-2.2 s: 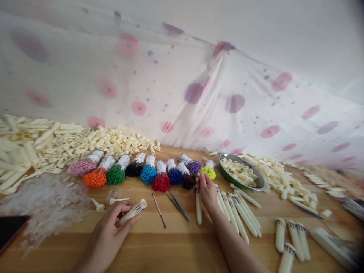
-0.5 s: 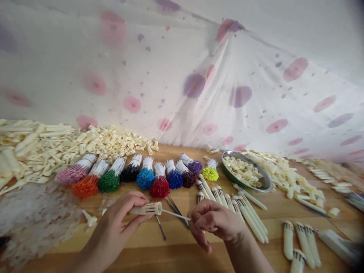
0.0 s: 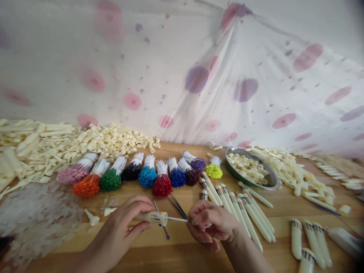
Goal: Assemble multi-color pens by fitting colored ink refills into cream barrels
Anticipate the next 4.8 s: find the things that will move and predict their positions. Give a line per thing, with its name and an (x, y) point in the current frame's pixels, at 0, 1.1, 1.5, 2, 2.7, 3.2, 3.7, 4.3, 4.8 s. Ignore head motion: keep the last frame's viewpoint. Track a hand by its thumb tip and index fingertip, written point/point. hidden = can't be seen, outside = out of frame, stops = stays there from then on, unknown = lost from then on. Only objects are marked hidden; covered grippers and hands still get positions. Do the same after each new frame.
cream slotted pen barrel: (151, 218) (152, 220) (152, 219) (151, 217) (154, 223) (153, 220) (140, 204) (137, 199) (148, 213)
teal tweezers: (179, 208) (179, 208) (179, 208) (179, 208) (179, 208) (179, 208) (175, 201) (183, 195) (179, 212)
maroon-tipped ink refill: (179, 220) (174, 223) (177, 222) (177, 220) (173, 226) (171, 223) (159, 206) (156, 201) hidden
left hand: (148, 217)/(155, 213) (150, 218)/(155, 217) (146, 220)/(153, 216) (147, 218)/(153, 214) (148, 222)/(155, 220) (150, 219)/(154, 217) (140, 204)/(140, 202) (131, 199)/(137, 198) (148, 214)/(151, 210)
right hand: (197, 223)/(208, 227) (187, 224)/(196, 229) (192, 225)/(202, 229) (194, 222)/(204, 227) (183, 228)/(191, 235) (174, 204)/(178, 231) (176, 207)/(178, 203) (174, 196)/(175, 203) (167, 211)/(166, 216)

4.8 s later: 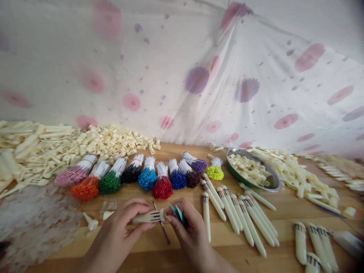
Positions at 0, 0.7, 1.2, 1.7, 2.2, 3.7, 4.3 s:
cream slotted pen barrel: (148, 217) (143, 211) (144, 215) (144, 217) (144, 218) (150, 218) (155, 222)
teal tweezers: (179, 215) (183, 219) (180, 224) (176, 230) (176, 230) (181, 222) (186, 221)
left hand: (148, 217)/(151, 214) (145, 214)/(143, 211) (140, 214)/(141, 215) (135, 213)/(139, 217) (135, 212)/(140, 218) (149, 218)/(152, 213) (152, 225)/(163, 216)
right hand: (167, 215)/(166, 220) (173, 219)/(176, 224) (171, 228)/(174, 235) (166, 238)/(170, 242) (166, 236)/(170, 241) (174, 227)/(179, 236) (177, 227)/(181, 232)

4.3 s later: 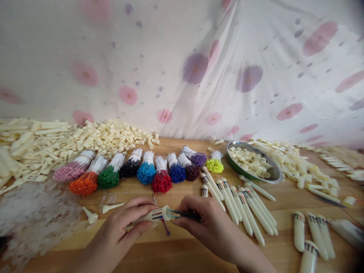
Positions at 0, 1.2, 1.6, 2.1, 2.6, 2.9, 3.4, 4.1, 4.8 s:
cream slotted pen barrel: (152, 215) (150, 227) (151, 228) (152, 227) (154, 224) (155, 224) (150, 222) (140, 202) (141, 204)
teal tweezers: (183, 214) (174, 228) (174, 229) (176, 228) (171, 225) (168, 227) (168, 219) (176, 198) (182, 211)
left hand: (150, 218)/(161, 210) (155, 233)/(153, 222) (156, 235)/(153, 224) (156, 234)/(154, 223) (152, 225)/(157, 217) (152, 227)/(157, 218) (151, 223)/(154, 216) (147, 205)/(144, 203) (147, 207)/(144, 205)
right hand: (175, 220)/(179, 224) (178, 226)/(174, 229) (178, 227)/(176, 234) (185, 226)/(174, 232) (183, 222)/(175, 229) (181, 221)/(174, 229) (181, 217)/(176, 220) (179, 200)/(182, 201) (209, 151)/(211, 151)

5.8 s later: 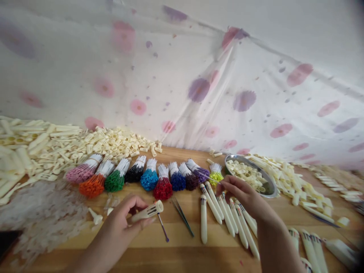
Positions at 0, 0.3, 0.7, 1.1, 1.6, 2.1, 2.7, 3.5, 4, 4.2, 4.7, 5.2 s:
cream slotted pen barrel: (147, 212) (148, 214) (151, 218) (154, 222) (155, 225) (153, 221) (152, 223) (152, 223) (152, 225) (153, 227) (153, 227) (152, 221)
teal tweezers: (184, 217) (184, 217) (184, 217) (184, 217) (184, 217) (184, 217) (184, 217) (180, 213) (177, 216) stops
purple-tipped ink refill: (215, 184) (181, 213) (179, 217) (178, 222) (171, 224) (176, 218) hidden hidden hidden hidden hidden hidden
left hand: (150, 215)/(147, 214) (145, 216)/(148, 214) (147, 218)/(151, 215) (149, 221)/(154, 221) (151, 223)/(156, 223) (152, 222)/(154, 221) (154, 226)/(155, 220) (151, 227)/(157, 220) (153, 226)/(161, 224) (153, 227)/(161, 226) (152, 230)/(158, 227) (150, 223)/(154, 219)
right hand: (217, 183)/(219, 192) (192, 215)/(204, 221) (188, 216)/(200, 222) (183, 219)/(196, 225) (170, 218)/(179, 232) (187, 221)/(180, 217) (182, 208)/(184, 210) (194, 216)/(185, 208) (193, 220)/(181, 212) (192, 220)/(180, 211) (191, 222)/(180, 215) (187, 216)/(180, 221)

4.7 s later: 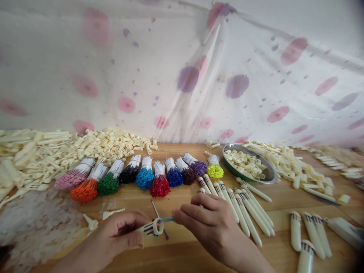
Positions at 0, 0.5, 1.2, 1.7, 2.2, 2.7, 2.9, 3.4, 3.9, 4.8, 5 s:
cream slotted pen barrel: (148, 229) (146, 222) (144, 223) (143, 220) (148, 226) (150, 228) (150, 228) (150, 228) (146, 226) (144, 220) (144, 221)
left hand: (147, 232)/(153, 228) (144, 225)/(147, 221) (141, 222)/(146, 216) (140, 223)/(144, 217) (145, 231)/(156, 218) (146, 233)/(156, 221) (147, 234)/(157, 220) (146, 234)/(156, 221) (143, 231)/(150, 221) (140, 221)/(147, 218) (139, 221)/(145, 220)
right hand: (184, 221)/(173, 214) (180, 215)/(173, 221) (177, 224)/(170, 220) (180, 218)/(174, 214) (195, 222)/(180, 215) (189, 223)/(178, 215) (188, 223)/(177, 216) (183, 224)/(178, 217) (184, 219)/(177, 222) (178, 222)/(170, 218) (177, 221)/(170, 217)

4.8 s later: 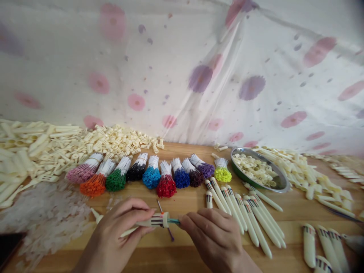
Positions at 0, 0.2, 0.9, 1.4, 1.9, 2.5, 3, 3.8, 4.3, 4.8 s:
cream slotted pen barrel: (152, 220) (153, 221) (151, 220) (153, 222) (152, 222) (154, 223) (153, 224) (145, 204) (146, 206) (147, 207)
teal tweezers: (176, 221) (177, 221) (185, 220) (186, 224) (185, 223) (183, 224) (179, 224) (184, 202) (192, 205) (192, 205)
left hand: (148, 221)/(156, 218) (147, 220)/(154, 220) (153, 225)/(158, 213) (155, 230)/(155, 218) (155, 229)/(153, 218) (154, 228)/(156, 218) (150, 224)/(157, 219) (149, 208)/(145, 206) (152, 210)/(148, 205) (152, 213)/(150, 209)
right hand: (189, 225)/(180, 221) (188, 224)/(180, 220) (191, 224)/(185, 218) (184, 226)/(179, 227) (183, 227)/(177, 226) (183, 227)/(177, 228) (189, 230)/(181, 227) (189, 203)/(189, 205) (229, 172)/(232, 172) unknown

